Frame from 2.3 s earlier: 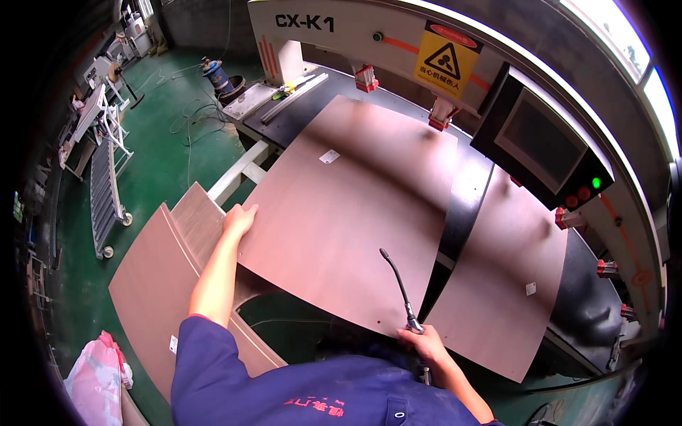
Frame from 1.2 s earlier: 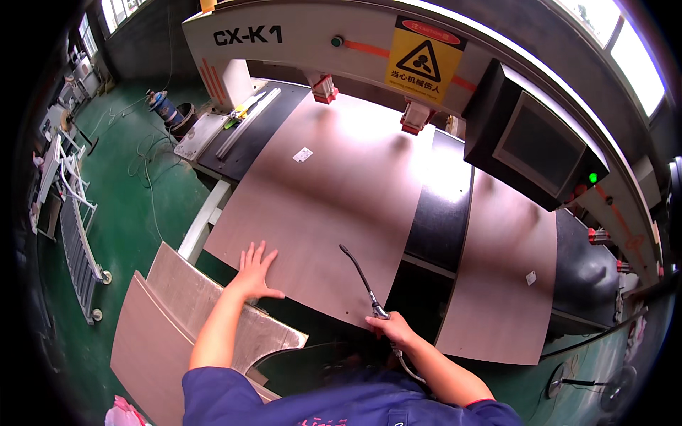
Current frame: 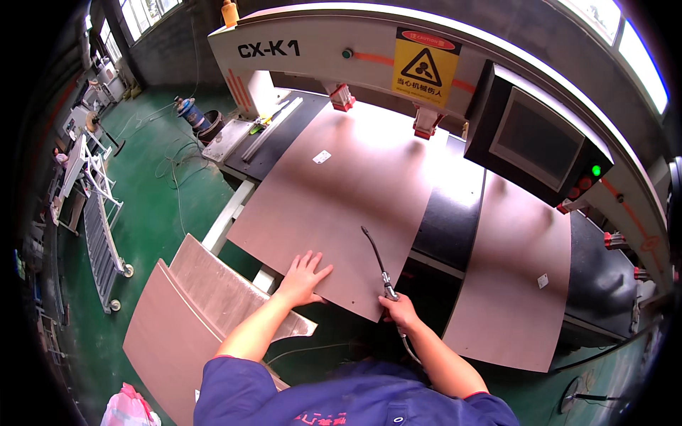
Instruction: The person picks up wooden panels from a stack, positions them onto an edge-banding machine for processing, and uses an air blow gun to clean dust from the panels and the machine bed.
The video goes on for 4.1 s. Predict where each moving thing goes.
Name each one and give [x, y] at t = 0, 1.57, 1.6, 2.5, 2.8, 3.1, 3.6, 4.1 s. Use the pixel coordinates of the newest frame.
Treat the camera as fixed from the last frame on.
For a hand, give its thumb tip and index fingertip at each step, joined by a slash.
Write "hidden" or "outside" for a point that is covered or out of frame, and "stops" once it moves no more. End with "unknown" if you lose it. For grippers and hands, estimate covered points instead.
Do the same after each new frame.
brown wooden panel with white label: [514, 271] [514, 271] [514, 271] [514, 271] [514, 271] [514, 271] [514, 271] [520, 284]
air blow gun with long black nozzle: [387, 282] [430, 291] [430, 293] [466, 312] [462, 305] [452, 306] [467, 341] [522, 361]
left hand: [323, 300]/[331, 267] [340, 230]/[331, 202] [343, 205]/[330, 181] [348, 82]/[334, 60] [373, 163]/[366, 144] [379, 265]/[375, 241] [390, 286]/[380, 267] [443, 303]/[431, 300]
right hand: [379, 297]/[383, 303] [414, 304]/[417, 310] [417, 306]/[420, 312] [454, 321]/[452, 327] [455, 316]/[453, 324] [448, 318]/[448, 334] [460, 351]/[458, 367] [517, 363]/[505, 376]

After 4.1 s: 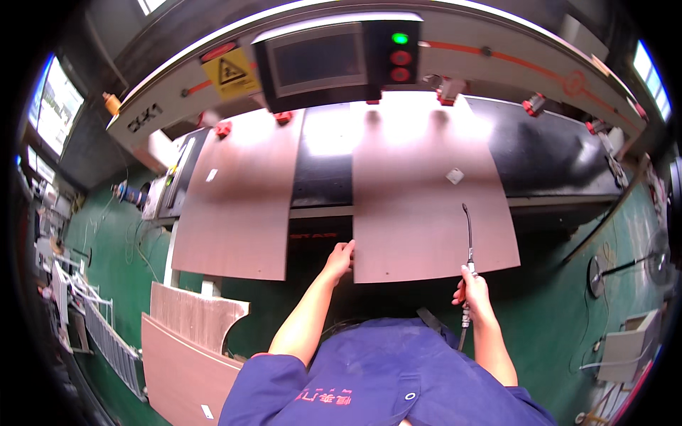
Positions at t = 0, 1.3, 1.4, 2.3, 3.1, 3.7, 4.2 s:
brown wooden panel with white label: [426, 190] [465, 203] [464, 201] [455, 192] [452, 193] [457, 192] [462, 197]
air blow gun with long black nozzle: [470, 263] [534, 291] [541, 288] [572, 263] [579, 258] [572, 260] [572, 261]
left hand: [353, 242]/[348, 246] [494, 294]/[493, 303] [493, 295]/[489, 304] [365, 196]/[352, 194] [365, 204]/[352, 202] [382, 167]/[368, 168] [392, 122]/[378, 123]
right hand: [464, 267]/[461, 287] [523, 304]/[523, 309] [528, 298]/[530, 302] [560, 259]/[559, 264] [563, 260]/[563, 264] [561, 256]/[560, 262] [559, 262]/[560, 267]

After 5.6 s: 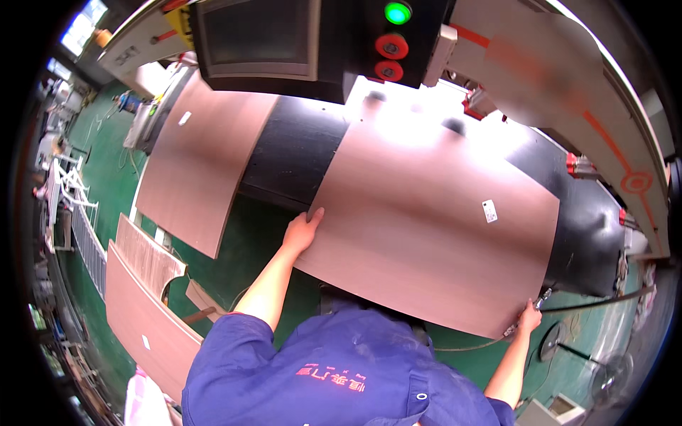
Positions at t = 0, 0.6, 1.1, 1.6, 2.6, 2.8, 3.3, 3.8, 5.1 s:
brown wooden panel with white label: [432, 218] [444, 230] [444, 238] [439, 243] [390, 229] [389, 225] [387, 203] [393, 206] [392, 196]
air blow gun with long black nozzle: [540, 301] [433, 269] [488, 301] [494, 318] [481, 255] [472, 267] [473, 241] [494, 254] [554, 167]
left hand: [322, 211]/[307, 216] [331, 266]/[322, 276] [334, 287]/[338, 292] [330, 310]/[342, 314] [363, 333]/[373, 328] [362, 326]/[372, 321] [381, 304]/[391, 299] [387, 306]/[398, 299] [367, 297]/[377, 309]
right hand: [530, 298]/[525, 307] [422, 275]/[429, 295] [481, 302]/[473, 318] [491, 317]/[483, 325] [475, 262]/[472, 263] [466, 275]/[463, 275] [467, 248]/[465, 247] [493, 261]/[484, 257] [548, 170]/[543, 174]

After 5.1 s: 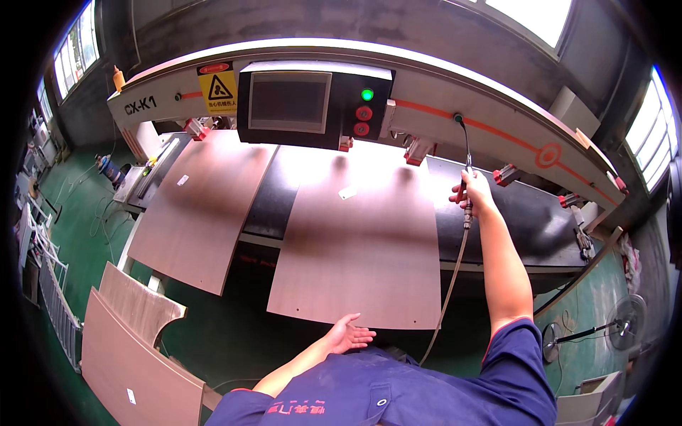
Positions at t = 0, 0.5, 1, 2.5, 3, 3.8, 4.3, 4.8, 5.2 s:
brown wooden panel with white label: [202, 208] [202, 208] [202, 208] [202, 208] [199, 220] [194, 220] [182, 231] [173, 246] [170, 258]
air blow gun with long black nozzle: [469, 168] [469, 165] [449, 208] [309, 248] [329, 263] [279, 272] [297, 248] [294, 224] [287, 194]
left hand: [358, 314]/[368, 330] [362, 316]/[372, 331] [367, 315]/[375, 330] [216, 296]/[223, 299] [221, 287]/[220, 289] [213, 285]/[219, 287] [172, 309]/[175, 312] [145, 338]/[147, 343] [132, 348]/[132, 361]
right hand: [465, 171]/[464, 177] [463, 167]/[462, 174] [453, 207]/[441, 216] [316, 247]/[313, 267] [335, 263]/[331, 281] [284, 275]/[282, 293] [299, 250]/[294, 268] [284, 232]/[288, 235] [276, 208]/[288, 212]

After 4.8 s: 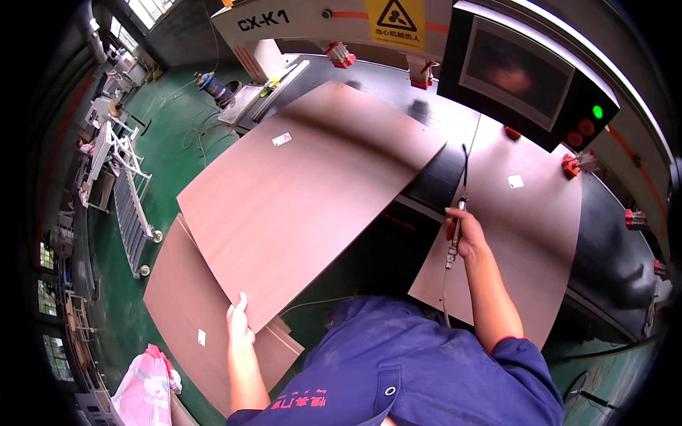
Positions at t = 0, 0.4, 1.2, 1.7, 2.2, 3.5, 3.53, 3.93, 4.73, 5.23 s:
brown wooden panel with white label: [304, 192] [297, 205] [302, 202] [326, 203] [349, 186] [373, 181] [374, 181] [368, 185] [361, 189] [361, 189]
air blow gun with long black nozzle: [462, 202] [450, 158] [456, 148] [502, 202] [519, 236] [494, 305] [492, 307] [477, 311] [467, 310] [457, 318]
left hand: [243, 293]/[242, 292] [221, 299]/[215, 306] [210, 293]/[212, 302] [215, 269]/[222, 276] [234, 223]/[235, 234] [251, 168]/[240, 174] [252, 166]/[241, 173] [251, 167]/[241, 171] [235, 191]/[240, 193] [356, 267]/[368, 266]
right hand: [449, 208]/[452, 212] [435, 171]/[444, 178] [434, 165]/[444, 163] [477, 211]/[488, 209] [495, 239]/[505, 240] [473, 301]/[481, 305] [471, 303]/[480, 307] [454, 315]/[462, 318] [445, 322]/[453, 320] [438, 332]/[446, 328]

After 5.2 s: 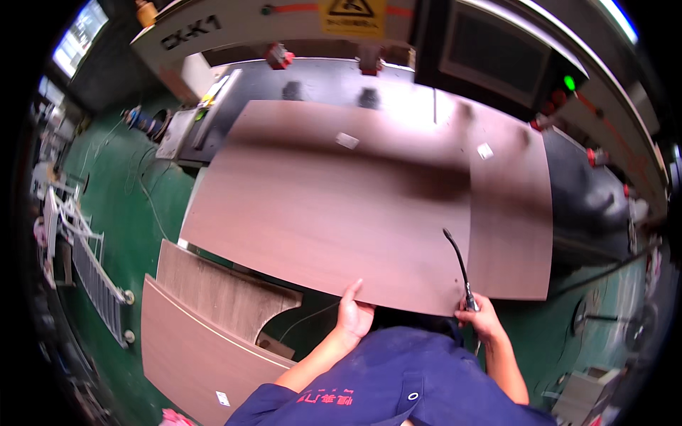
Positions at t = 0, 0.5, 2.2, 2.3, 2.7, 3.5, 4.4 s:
brown wooden panel with white label: [336, 197] [376, 209] [325, 237] [329, 235] [328, 234] [306, 242] [295, 239]
air blow gun with long black nozzle: [469, 296] [442, 302] [516, 226] [520, 233] [521, 243] [418, 190] [432, 170]
left hand: [356, 280]/[365, 274] [396, 291]/[405, 287] [320, 331]/[332, 314] [319, 332]/[331, 314] [314, 332]/[329, 314] [307, 335]/[317, 324] [280, 345]/[285, 338]
right hand: [455, 315]/[462, 309] [447, 323]/[448, 318] [498, 220]/[503, 231] [505, 235]/[508, 244] [515, 249]/[518, 257] [413, 208]/[422, 215] [423, 185]/[431, 191]

